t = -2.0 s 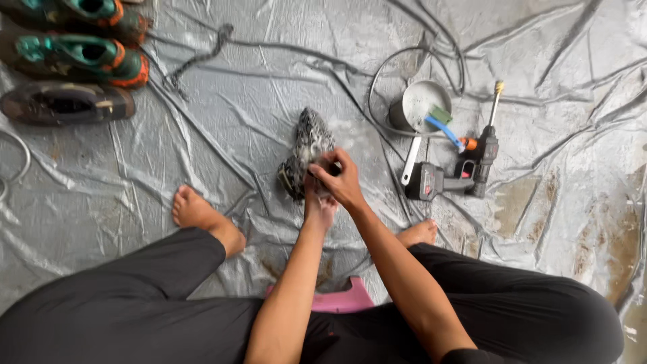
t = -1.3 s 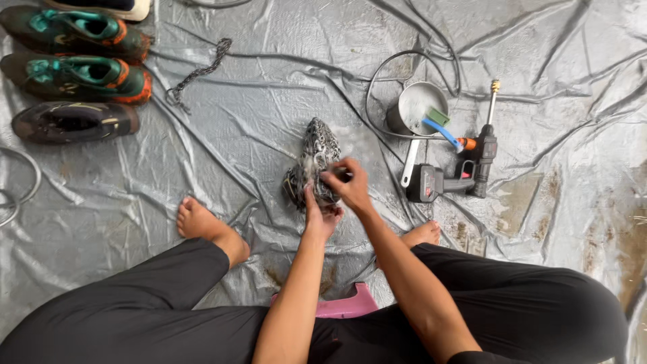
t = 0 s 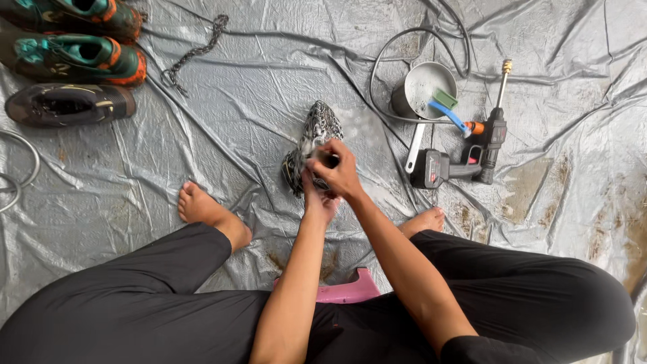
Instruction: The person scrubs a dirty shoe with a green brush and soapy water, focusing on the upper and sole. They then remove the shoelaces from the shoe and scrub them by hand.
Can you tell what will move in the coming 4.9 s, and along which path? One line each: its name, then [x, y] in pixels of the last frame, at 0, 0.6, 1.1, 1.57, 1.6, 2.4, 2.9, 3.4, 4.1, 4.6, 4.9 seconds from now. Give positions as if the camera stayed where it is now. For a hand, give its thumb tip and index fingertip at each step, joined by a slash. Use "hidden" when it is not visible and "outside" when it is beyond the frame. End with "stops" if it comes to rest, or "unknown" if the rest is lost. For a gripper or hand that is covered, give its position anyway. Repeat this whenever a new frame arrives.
black scrub brush: [328, 163] [340, 160] [322, 162] [333, 156] [342, 159] [351, 168] [339, 164] [327, 159] [322, 165] [337, 169] [318, 166]
left hand: [304, 165]/[329, 173] [305, 170]/[330, 187] [303, 162]/[328, 177] [300, 158]/[329, 174] [302, 162]/[328, 179] [312, 162]/[329, 171] [319, 165]/[334, 179] [314, 163]/[327, 172] [312, 165]/[327, 174] [304, 164]/[327, 175] [303, 143]/[324, 149]
right hand: [305, 162]/[318, 150] [321, 159]/[332, 153] [301, 164]/[312, 154] [316, 160]/[328, 154] [326, 157]/[337, 154] [335, 165]/[345, 161] [316, 163]/[329, 153] [307, 160]/[320, 149] [300, 168]/[312, 158] [321, 170]/[333, 161] [330, 172]/[341, 166]

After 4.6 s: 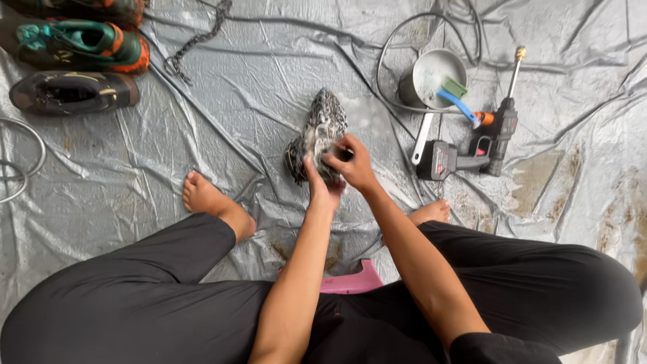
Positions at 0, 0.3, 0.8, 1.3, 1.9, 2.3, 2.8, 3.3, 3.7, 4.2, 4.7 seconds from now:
black scrub brush: [341, 156] [321, 152] [350, 151] [350, 148] [343, 141] [343, 139] [349, 142] [334, 147] [328, 148] [340, 156] [346, 150]
left hand: [307, 150]/[331, 161] [305, 128]/[327, 135] [305, 149]/[333, 168] [307, 140]/[335, 164] [313, 150]/[336, 165] [313, 151]/[335, 164] [319, 156]/[336, 168] [319, 148]/[339, 162] [313, 145]/[337, 158] [321, 150]/[338, 164] [319, 144]/[340, 160]
right hand: [323, 156]/[336, 147] [333, 159]/[345, 153] [334, 149]/[345, 145] [330, 144]/[342, 139] [325, 138]/[336, 136] [327, 135]/[338, 134] [337, 138]/[346, 136] [314, 143]/[323, 137] [307, 152]/[321, 141] [322, 151]/[334, 144] [329, 148]/[341, 139]

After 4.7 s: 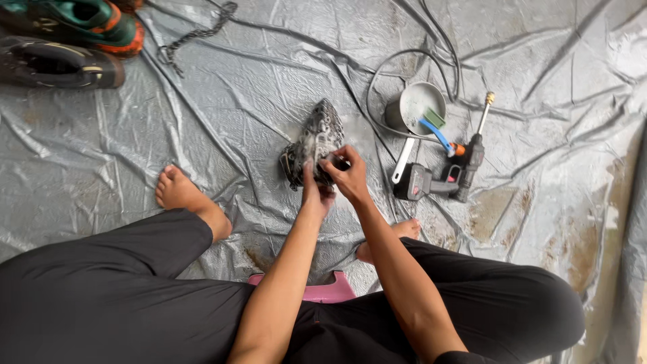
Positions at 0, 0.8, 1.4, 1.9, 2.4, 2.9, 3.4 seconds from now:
black scrub brush: [337, 166] [335, 167] [340, 172] [332, 171] [382, 138] [408, 116] [319, 156]
left hand: [309, 158]/[327, 175] [311, 161]/[329, 174] [310, 158]/[325, 169] [313, 155]/[323, 173] [302, 150]/[321, 170] [304, 151]/[325, 171] [281, 157]/[313, 184]
right hand: [321, 162]/[333, 155] [316, 162]/[328, 157] [328, 164]/[338, 168] [325, 161]/[333, 161] [401, 111]/[397, 123] [409, 104]/[417, 109] [318, 150]/[320, 144]

